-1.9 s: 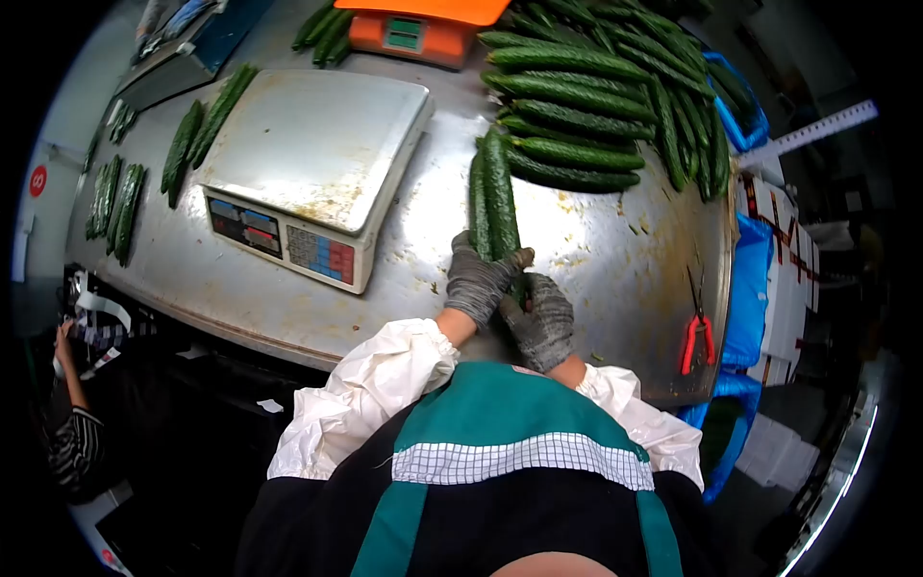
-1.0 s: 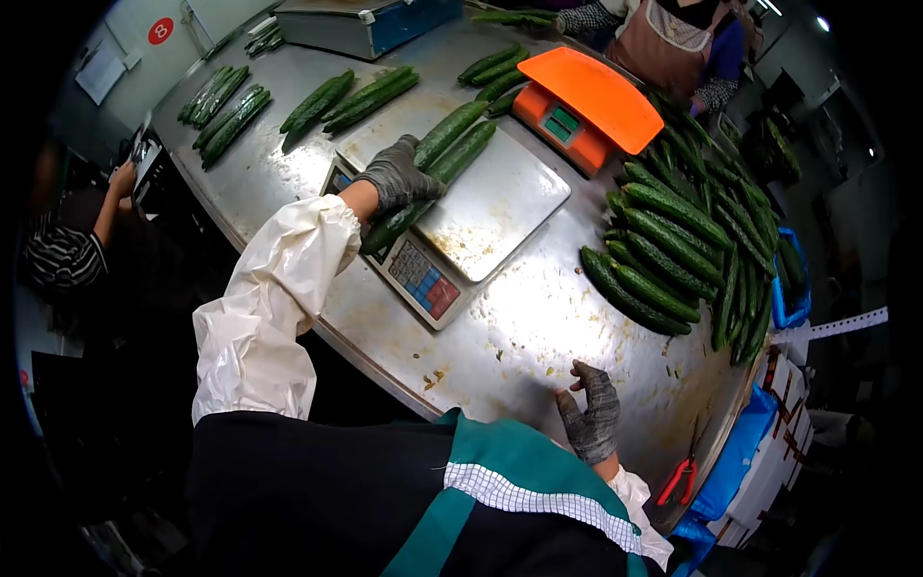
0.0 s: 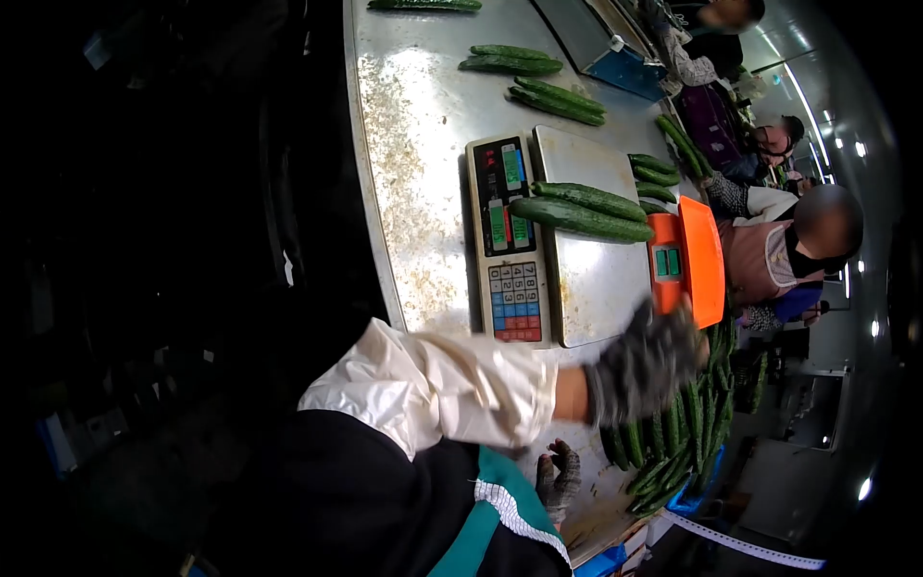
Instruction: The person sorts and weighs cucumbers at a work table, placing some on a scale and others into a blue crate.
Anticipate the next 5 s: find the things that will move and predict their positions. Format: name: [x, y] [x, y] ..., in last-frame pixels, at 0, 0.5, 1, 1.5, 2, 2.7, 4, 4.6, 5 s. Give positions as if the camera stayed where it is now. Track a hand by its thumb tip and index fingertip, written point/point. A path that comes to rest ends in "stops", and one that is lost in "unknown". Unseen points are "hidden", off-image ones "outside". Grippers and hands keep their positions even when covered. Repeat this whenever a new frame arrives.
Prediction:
pair of green cucumbers: [584, 212] [584, 212] [584, 212] [616, 215] [615, 216] [622, 205] [479, 97] [458, 92] [503, 121]
left hand: [677, 389]/[703, 337] [639, 506]/[665, 498] [621, 271]/[644, 221] [591, 236]/[609, 183] [591, 238]/[594, 189] [598, 226]/[607, 171] [473, 115]/[474, 90] [454, 83]/[475, 45] [675, 313]/[701, 292]

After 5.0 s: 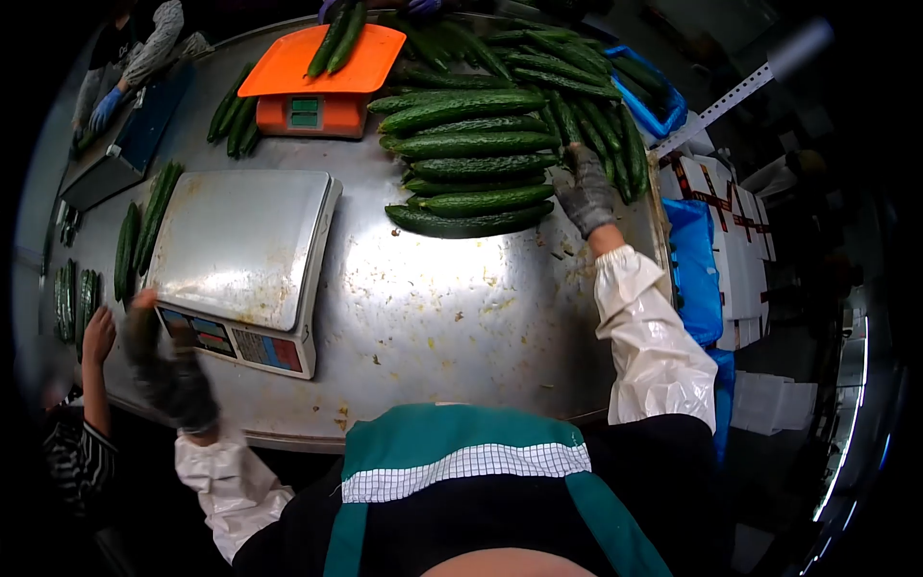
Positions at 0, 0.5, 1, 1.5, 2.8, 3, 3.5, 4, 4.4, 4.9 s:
pair of green cucumbers: [476, 157] [476, 157] [476, 157] [471, 185] [408, 301] [409, 304] [403, 297] [205, 268] [212, 259] [210, 259]
left hand: [172, 319]/[147, 291] [454, 321]/[449, 297] [505, 221]/[503, 222] [512, 193]/[497, 196] [414, 316]/[430, 310] [404, 310]/[422, 304] [417, 322]/[408, 299] [207, 281]/[209, 264] [215, 272]/[209, 251] [218, 273]/[191, 232]
right hand: [555, 177]/[568, 150] [545, 171]/[536, 127] [548, 171]/[536, 126] [529, 250]/[552, 202] [442, 367]/[441, 331] [443, 362]/[439, 332] [435, 383]/[436, 336] [435, 389]/[428, 352] [441, 387]/[437, 352] [437, 389]/[432, 359]

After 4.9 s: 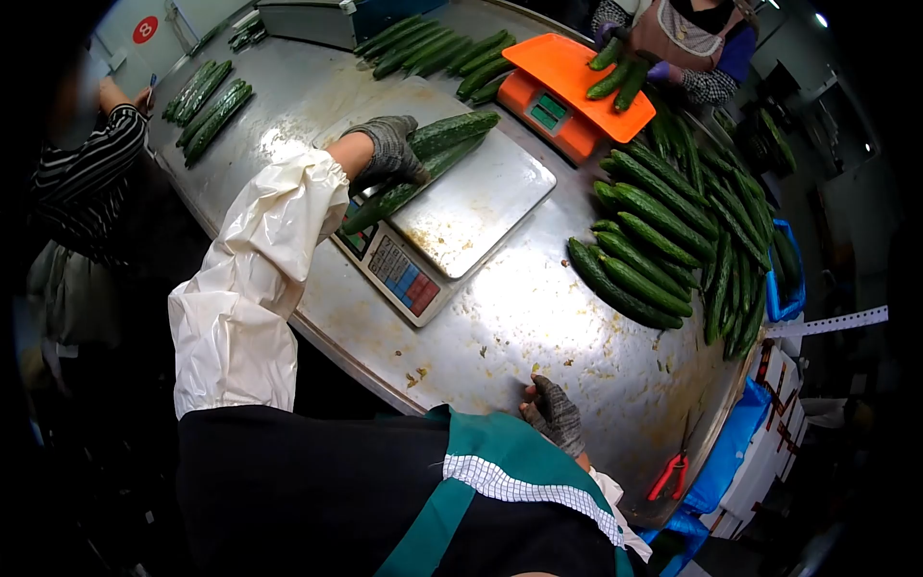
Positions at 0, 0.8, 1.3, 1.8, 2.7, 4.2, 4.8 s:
pair of green cucumbers: [418, 166] [406, 166] [390, 179] [390, 179] [416, 148] [315, 102] [315, 104]
left hand: [423, 183]/[410, 129] [425, 161]/[411, 138] [666, 419]/[688, 388] [647, 389]/[656, 350] [407, 172]/[408, 115] [317, 90]/[291, 60] [616, 254]/[615, 194]
right hand: [522, 408]/[534, 382] [532, 408]/[539, 385] [539, 413]/[546, 390] [538, 416]/[546, 394] [542, 403]/[548, 387] [549, 386]/[552, 382] [552, 391]/[552, 383]

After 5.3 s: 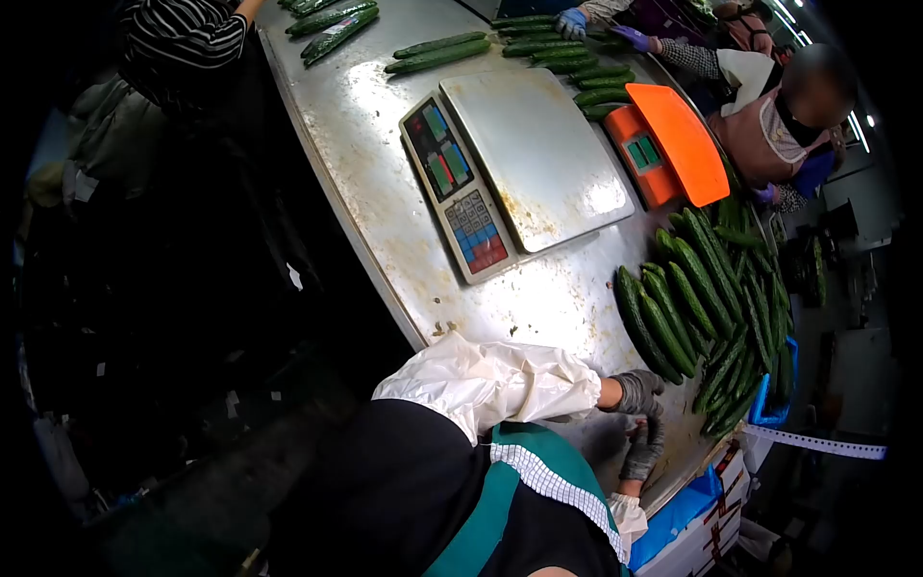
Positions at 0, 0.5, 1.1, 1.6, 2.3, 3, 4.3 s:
long curved dark cucumber: [636, 330] [636, 330] [636, 330] [636, 330] [626, 337] [619, 339] [541, 122]
slightly curved green cucumber: [663, 330] [663, 330] [663, 330] [663, 330] [652, 338] [630, 344] [540, 143]
left hand: [655, 416]/[658, 390] [619, 374]/[619, 371] [642, 350]/[629, 359] [652, 351]/[645, 354] [659, 341]/[641, 347] [634, 355]/[624, 355] [545, 166]/[523, 110]
right hand: [644, 421]/[646, 414] [669, 414]/[675, 411] [693, 376]/[691, 376] [684, 364]/[683, 371] [670, 385]/[674, 391] [620, 410]/[642, 394] [586, 431]/[604, 414]

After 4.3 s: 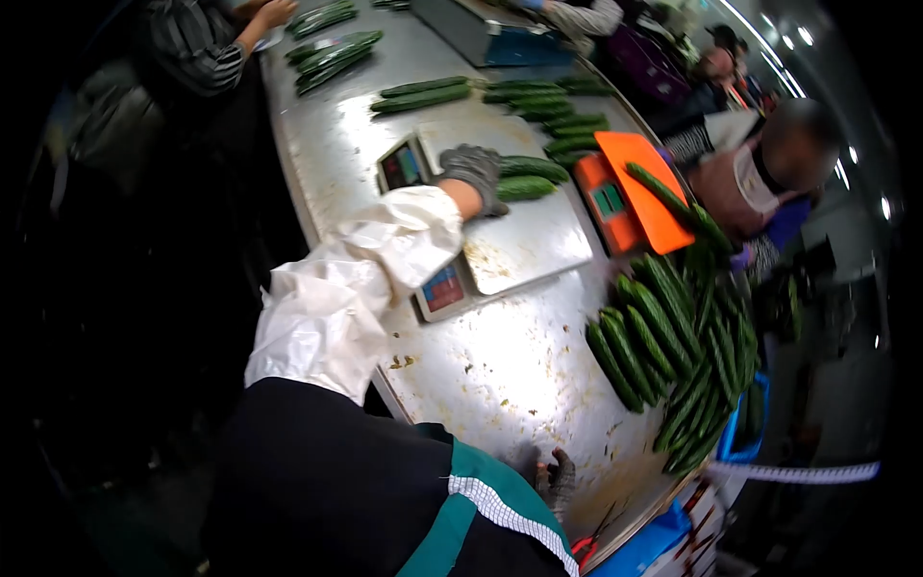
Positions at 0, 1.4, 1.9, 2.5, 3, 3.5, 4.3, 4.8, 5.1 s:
long curved dark cucumber: [505, 169] [460, 170] [498, 163] [508, 163] [492, 164] stops
slightly curved green cucumber: [502, 189] [463, 198] [500, 191] [497, 187] [486, 188] [486, 188] [474, 176] [551, 286] [556, 343]
left hand: [504, 211]/[489, 157] [538, 214]/[519, 155] [470, 212]/[459, 180] [461, 217]/[455, 187] [439, 158]/[427, 152] [470, 218]/[457, 196] [434, 183]/[423, 184] [521, 309]/[511, 321] [538, 377]/[533, 380]
right hand: [538, 466]/[557, 450] [516, 466]/[535, 447] [513, 460]/[531, 445] [529, 456]/[545, 443] [563, 446]/[575, 435] [676, 407]/[690, 402] [672, 395]/[681, 391] [674, 381]/[678, 382] [659, 395]/[665, 395]

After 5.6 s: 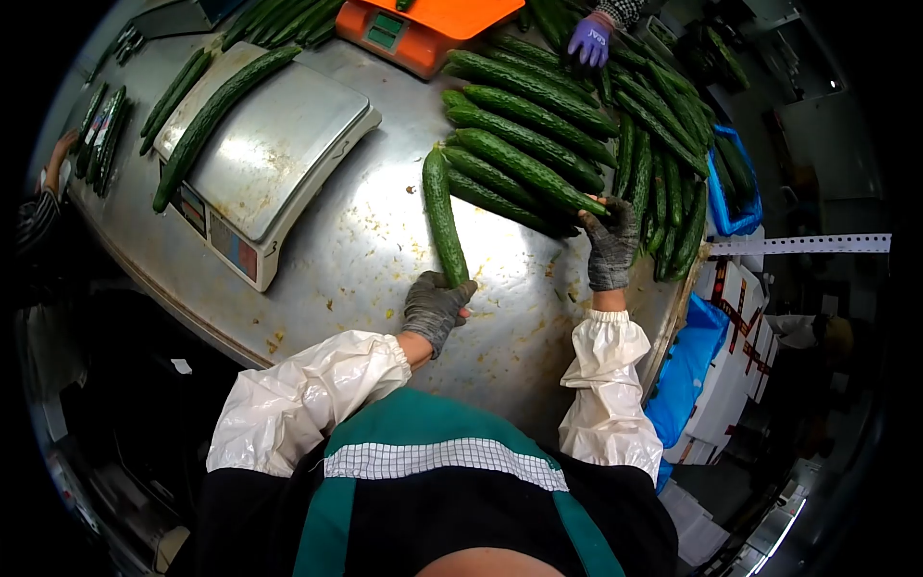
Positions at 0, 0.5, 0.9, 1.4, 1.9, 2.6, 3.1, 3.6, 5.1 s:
long curved dark cucumber: [213, 115] [213, 115] [213, 115] [213, 115] [213, 115] [213, 115] [213, 115] [213, 115] [166, 83]
bumpy green cucumber: [525, 169] [514, 182] [443, 236] [303, 133] [245, 122] [266, 129] [266, 129] [266, 129] [182, 73]
left hand: [471, 283]/[457, 284] [483, 257]/[483, 277] [468, 261]/[468, 253] [284, 197]/[275, 172] [225, 157]/[214, 149] [321, 176]/[303, 136] [345, 241]/[294, 155] [235, 175]/[210, 97] [170, 89]/[162, 76]
right hand: [582, 212]/[599, 200] [588, 225]/[586, 216] [509, 301]/[500, 294] [492, 327]/[482, 316] [491, 328]/[484, 318] [477, 326]/[473, 316] [441, 333]/[445, 322] [436, 353]/[440, 341] [449, 334]/[454, 326]

